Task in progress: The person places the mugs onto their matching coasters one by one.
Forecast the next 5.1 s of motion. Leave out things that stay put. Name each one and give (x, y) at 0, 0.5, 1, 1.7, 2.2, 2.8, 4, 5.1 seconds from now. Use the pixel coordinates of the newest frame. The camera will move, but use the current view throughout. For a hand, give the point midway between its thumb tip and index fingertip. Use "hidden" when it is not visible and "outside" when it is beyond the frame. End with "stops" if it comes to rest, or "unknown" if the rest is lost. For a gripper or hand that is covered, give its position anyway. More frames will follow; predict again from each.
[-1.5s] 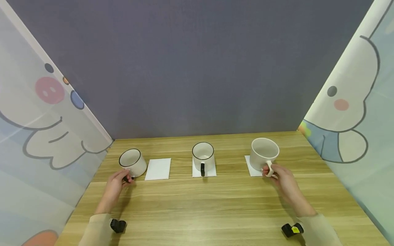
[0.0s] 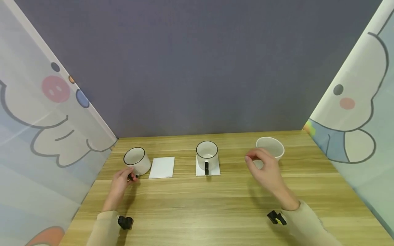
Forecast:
right hand: (248, 159) (229, 157) (212, 160) (192, 162) (180, 162) (172, 161) (169, 171) (169, 174)

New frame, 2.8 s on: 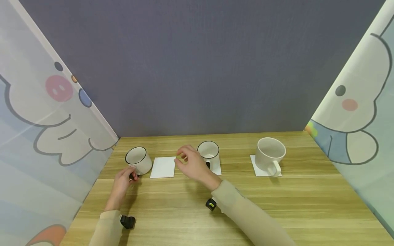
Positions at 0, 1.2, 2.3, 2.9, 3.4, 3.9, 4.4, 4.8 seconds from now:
white mug with black rim and handle: (139, 161) (139, 161) (139, 161) (138, 160) (138, 157) (143, 156) (148, 158) (152, 159)
left hand: (130, 173) (131, 173) (131, 172) (129, 170) (129, 168) (134, 168) (140, 169) (144, 171)
right hand: (173, 160) (171, 171) (170, 174) stops

